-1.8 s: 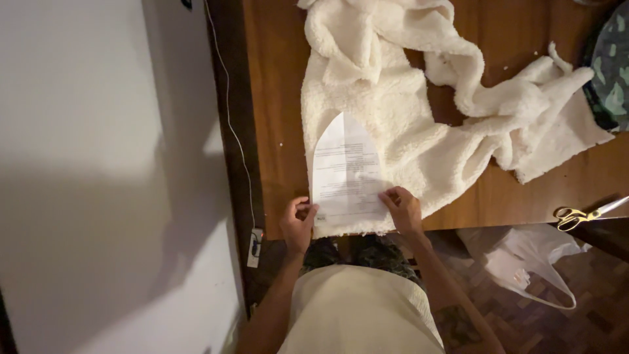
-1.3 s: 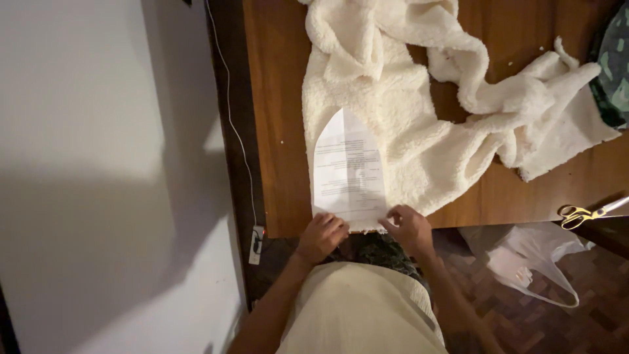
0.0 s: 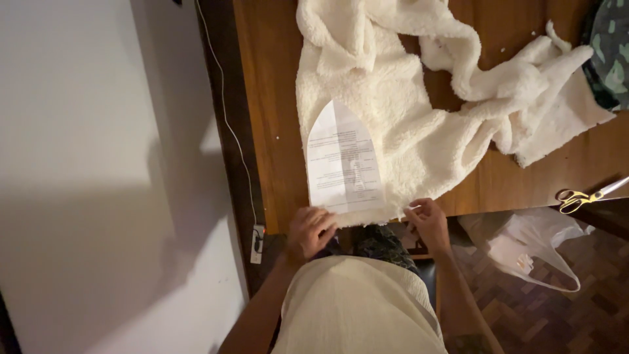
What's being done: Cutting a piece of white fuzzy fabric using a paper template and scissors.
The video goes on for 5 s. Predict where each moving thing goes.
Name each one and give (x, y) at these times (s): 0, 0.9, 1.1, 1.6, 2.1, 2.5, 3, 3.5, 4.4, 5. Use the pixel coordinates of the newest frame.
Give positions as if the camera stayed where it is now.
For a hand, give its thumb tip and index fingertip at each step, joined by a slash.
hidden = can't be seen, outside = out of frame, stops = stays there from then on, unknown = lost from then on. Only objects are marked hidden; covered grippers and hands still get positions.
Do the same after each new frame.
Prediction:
white fuzzy fabric: (398, 103) (405, 120) stops
yellow and white measuring tape: outside outside outside outside outside outside outside (481, 97) (425, 129) (424, 126)
left hand: (335, 226)/(333, 213) (358, 196)/(362, 170) (359, 196)/(361, 170) (358, 191)/(361, 167) (447, 111)/(446, 100) outside (503, 34)/(496, 31) (349, 211)/(348, 206) (346, 239)/(345, 232) (346, 241)/(347, 232)
right hand: (406, 210)/(410, 207) (376, 186)/(382, 186) (377, 183)/(387, 184) (411, 176)/(414, 177) (576, 147)/(572, 160) (586, 175)/(583, 179) (567, 100)/(593, 73) (367, 195)/(364, 192) (346, 211)/(350, 208) (348, 202)/(351, 204)

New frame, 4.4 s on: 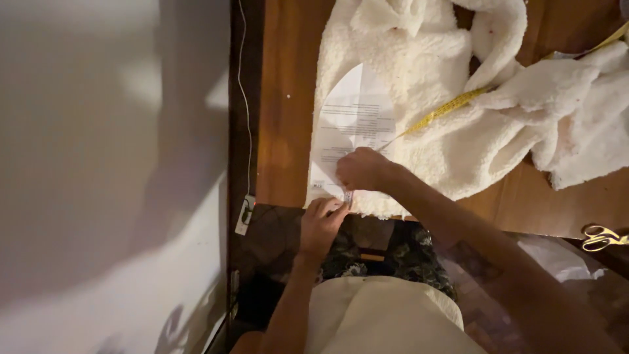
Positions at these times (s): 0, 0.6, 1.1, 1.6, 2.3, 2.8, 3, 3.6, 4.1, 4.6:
left hand: (345, 212)/(346, 204) (344, 215)/(347, 205) (353, 209)/(346, 205) (319, 185)/(313, 180) (316, 192)/(312, 187) (350, 214)/(353, 207) stops

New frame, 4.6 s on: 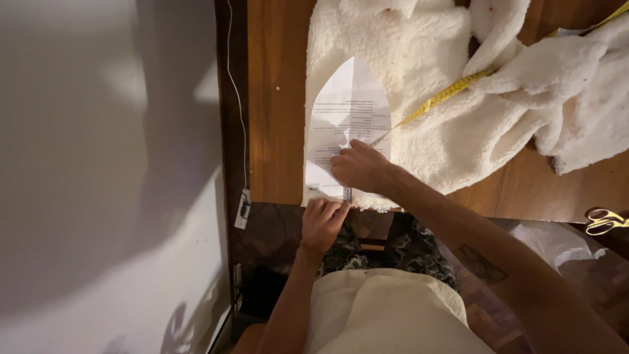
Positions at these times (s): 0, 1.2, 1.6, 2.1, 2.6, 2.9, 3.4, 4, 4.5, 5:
yellow and white measuring tape: (457, 87) (548, 48) (606, 25) stops
small clear bag of metal eyelets: hidden hidden hidden outside outside outside outside (380, 117) (347, 106) (362, 120)
left hand: (344, 214)/(347, 203) (379, 170)/(371, 135) (380, 168)/(374, 133) (372, 170)/(363, 136) (348, 174)/(343, 142) (341, 174)/(334, 142) (364, 166)/(359, 131) (366, 167)/(357, 133) (357, 164)/(331, 123) (356, 182)/(361, 160)
right hand: (347, 171)/(349, 170) (599, 155)/(603, 137) outside (606, 179)/(612, 175) outside outside outside (359, 136)/(395, 97) (336, 122)/(370, 93) (536, 212)/(547, 203)

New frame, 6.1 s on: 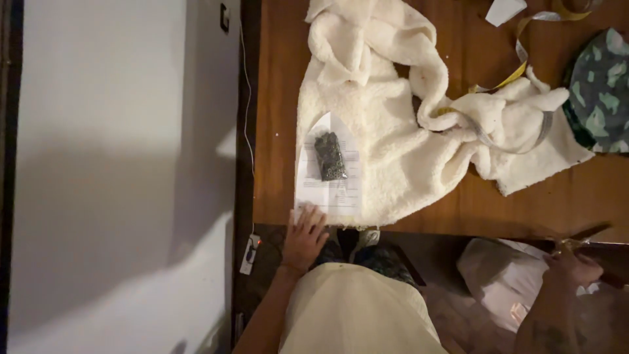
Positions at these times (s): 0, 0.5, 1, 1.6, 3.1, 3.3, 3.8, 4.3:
gold-handled scissors: (576, 241) (450, 258) (379, 261) (376, 245) (391, 168) stops
left hand: (327, 234)/(324, 214) (359, 227)/(362, 215) (352, 213)/(348, 204) (301, 192)/(298, 185) (299, 194)/(299, 184) (297, 192)/(293, 182) (299, 191)/(296, 188) (299, 190)/(295, 188)
right hand: (565, 243)/(577, 252) (460, 275)/(442, 273) (380, 278)/(375, 290) (375, 267)/(373, 273) (370, 184)/(389, 176) stops

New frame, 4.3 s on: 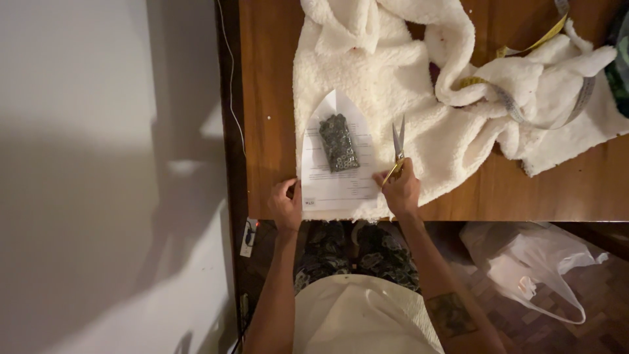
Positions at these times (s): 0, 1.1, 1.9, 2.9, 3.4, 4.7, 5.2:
gold-handled scissors: (399, 158) (397, 158) (388, 264) (377, 243) (377, 242) (381, 222) (382, 217)
left hand: (299, 182)/(294, 179) (305, 160)/(301, 159) (367, 231)/(368, 213) (370, 218)/(371, 211) (373, 217)/(371, 213) (373, 223)/(376, 213) (373, 222)/(374, 216)
right hand: (374, 174)/(396, 169) (374, 175)/(394, 168) (391, 278)/(385, 296) (375, 257)/(372, 271) (372, 256)/(373, 269) (378, 237)/(372, 249) (376, 233)/(370, 244)

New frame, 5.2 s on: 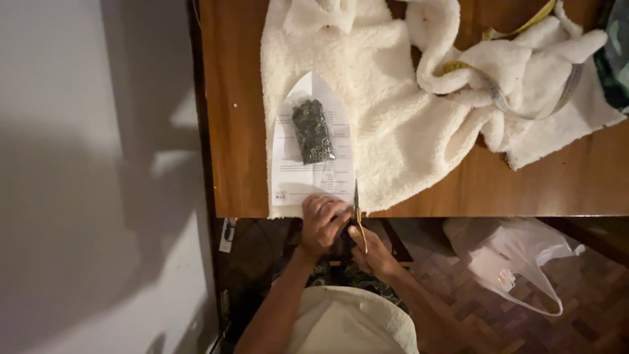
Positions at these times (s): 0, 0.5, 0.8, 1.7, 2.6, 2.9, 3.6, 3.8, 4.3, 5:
gold-handled scissors: (358, 211) (358, 202) (358, 198) (358, 189) (356, 184) (354, 182) (353, 180) (352, 176) (352, 173) (353, 165)
left hand: (348, 218)/(349, 211) (347, 219)/(349, 210) (346, 216)/(349, 207) (345, 216)/(348, 206) (336, 168)/(337, 138) (336, 175)/(341, 135) (340, 182)/(336, 129) stops
right hand: (351, 228)/(345, 239) (358, 217)/(351, 232) (354, 216)/(348, 228) (356, 204)/(349, 216) (355, 200)/(351, 214) (348, 198)/(349, 211) (348, 196)/(347, 211) (350, 190)/(349, 208) (346, 188)/(348, 206) (350, 178)/(351, 196)

